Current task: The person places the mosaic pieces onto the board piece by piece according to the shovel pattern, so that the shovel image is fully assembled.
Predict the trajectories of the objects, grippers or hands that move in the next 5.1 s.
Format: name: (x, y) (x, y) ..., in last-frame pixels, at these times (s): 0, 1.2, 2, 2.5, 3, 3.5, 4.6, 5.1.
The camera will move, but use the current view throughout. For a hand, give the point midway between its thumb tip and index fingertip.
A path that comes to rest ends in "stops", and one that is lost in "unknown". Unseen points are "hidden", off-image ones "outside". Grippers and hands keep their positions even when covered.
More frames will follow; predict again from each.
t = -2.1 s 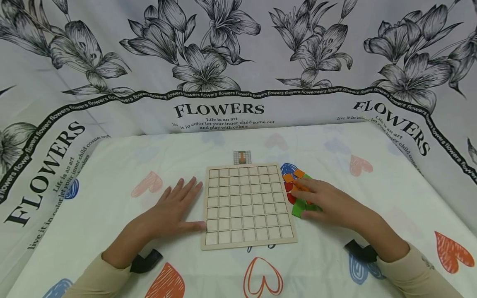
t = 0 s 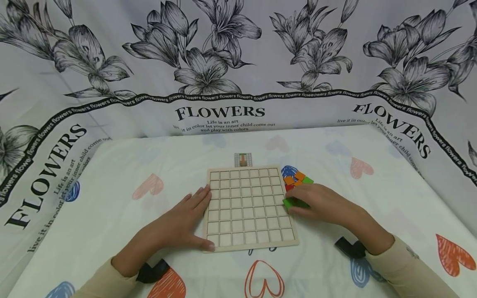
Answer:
green square tile: (288, 204) (263, 177) (252, 174) (244, 174) (235, 174) stops
right hand: (283, 207) (260, 180) (247, 176) (241, 177) (232, 178) (230, 178) (303, 183) (302, 181)

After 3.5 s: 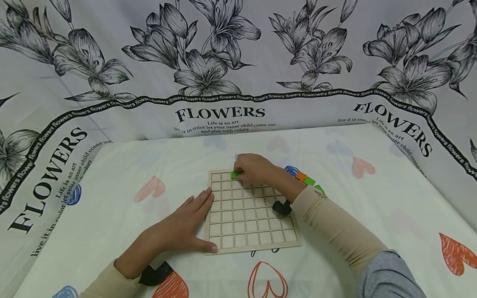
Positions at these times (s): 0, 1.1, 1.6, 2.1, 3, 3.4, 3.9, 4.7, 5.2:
green square tile: (310, 182) hidden hidden (308, 175) (300, 167) (294, 164) (281, 166) (269, 169) (259, 174)
right hand: (231, 179) (304, 183) (303, 181) (303, 174) (298, 166) (291, 162) (278, 164) (265, 167) (255, 171)

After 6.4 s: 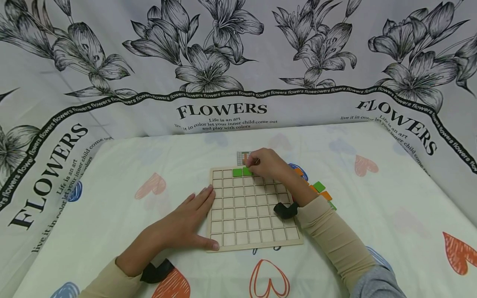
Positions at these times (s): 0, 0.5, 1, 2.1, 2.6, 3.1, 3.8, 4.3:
green square tile: (318, 187) (318, 187) hidden hidden hidden (287, 164) (270, 165) (260, 167)
right hand: (243, 169) (243, 172) (262, 179) (305, 175) (295, 167) (282, 165) (266, 167) (256, 169)

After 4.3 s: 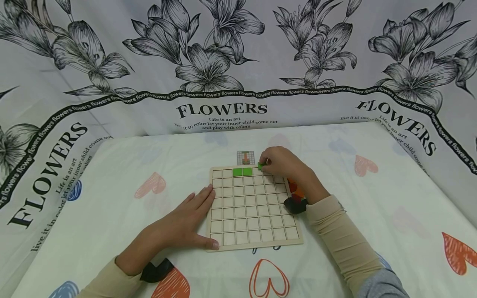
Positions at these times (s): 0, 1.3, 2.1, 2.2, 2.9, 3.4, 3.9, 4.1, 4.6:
pile of colored mosaic tiles: (297, 190) hidden (301, 191) (305, 191) (298, 178) (293, 168) (294, 164) (293, 165) (288, 163)
right hand: (256, 169) (258, 181) (293, 200) (303, 202) (297, 191) (293, 173) (295, 168) stops

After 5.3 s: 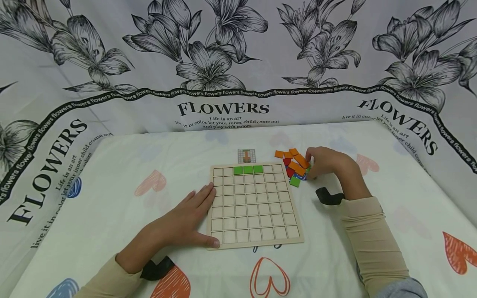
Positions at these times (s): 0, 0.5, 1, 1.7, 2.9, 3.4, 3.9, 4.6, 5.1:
orange square tile: (300, 171) (299, 170) (300, 171) (292, 166) (277, 174) (268, 178) (257, 179) (252, 178) (250, 178)
right hand: (303, 171) (296, 173) (298, 173) (296, 172) (274, 177) (265, 181) (254, 182) (250, 182) (251, 186)

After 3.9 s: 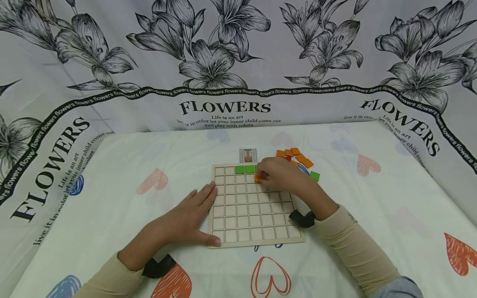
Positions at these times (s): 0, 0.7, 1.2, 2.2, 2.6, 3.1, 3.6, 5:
orange square tile: (294, 164) (294, 164) (294, 164) (292, 164) (293, 165) (294, 165) (294, 164) (273, 176)
right hand: (256, 181) (251, 181) (253, 185) (285, 165) (294, 167) (297, 170) (296, 169) (274, 179)

